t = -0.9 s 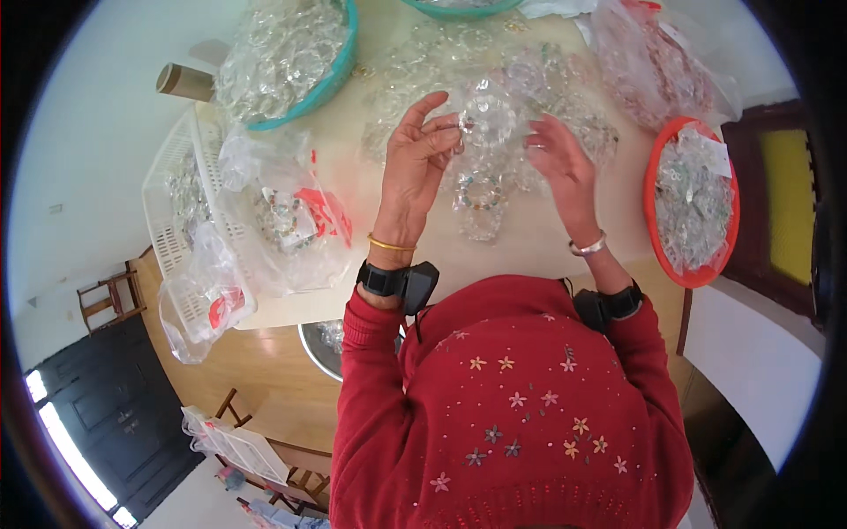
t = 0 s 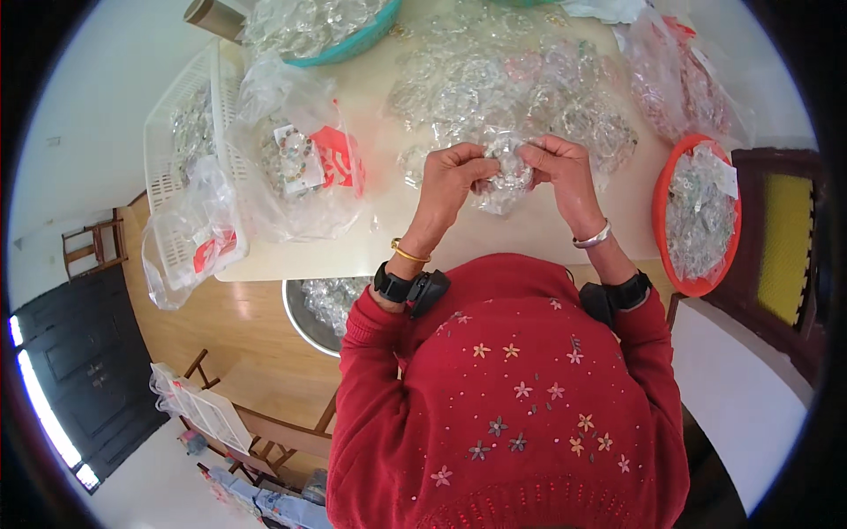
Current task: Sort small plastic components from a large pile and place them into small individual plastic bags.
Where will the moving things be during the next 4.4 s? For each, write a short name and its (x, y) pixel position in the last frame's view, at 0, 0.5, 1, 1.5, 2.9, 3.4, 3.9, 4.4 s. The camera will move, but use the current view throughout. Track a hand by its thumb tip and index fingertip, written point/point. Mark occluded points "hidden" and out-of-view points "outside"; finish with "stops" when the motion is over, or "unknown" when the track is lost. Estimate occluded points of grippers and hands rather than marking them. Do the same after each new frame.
clear bag with beaded bracelet: (506, 167) (466, 187) (381, 180) (417, 175) hidden hidden (415, 174) (415, 174)
left hand: (491, 166)/(492, 161) (440, 194)/(439, 189) (351, 197)/(353, 189) (385, 181)/(390, 175) (462, 138)/(466, 127) (460, 80)/(462, 74) (476, 34)/(445, 10) (479, 25)/(470, 22)
right hand: (525, 148)/(521, 157) (504, 176)/(500, 184) (512, 182)/(505, 183) (514, 182)/(508, 183) (560, 150)/(550, 149) (550, 193)/(542, 194) (561, 179)/(552, 171) (568, 76)/(555, 69)

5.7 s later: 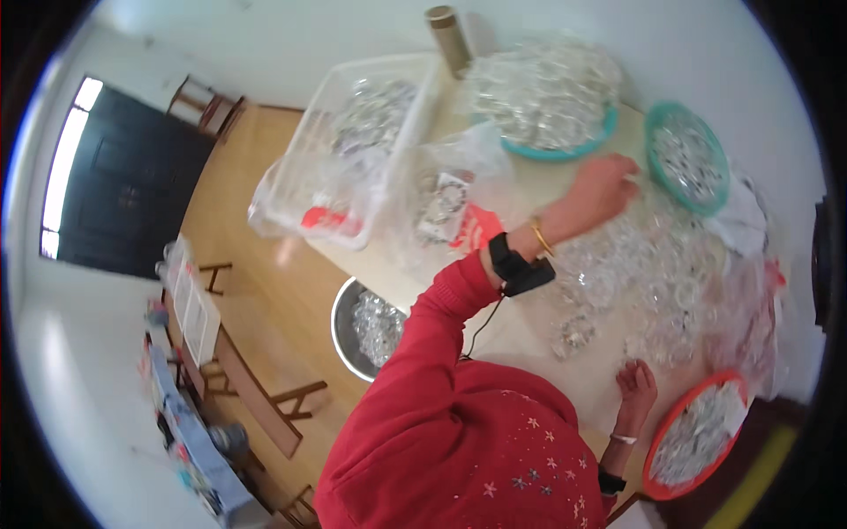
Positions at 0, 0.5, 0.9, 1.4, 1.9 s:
clear bag with pale bracelet: (641, 185) (377, 121) hidden hidden hidden
left hand: (626, 183)/(624, 169) (382, 110)/(385, 110) (366, 135)/(374, 118) (334, 130)/(330, 127) (557, 143)/(560, 125)
right hand: (640, 367)/(637, 359) (646, 359)/(643, 353) (637, 360)/(634, 356) (637, 363)/(632, 359) (616, 321)/(616, 309)

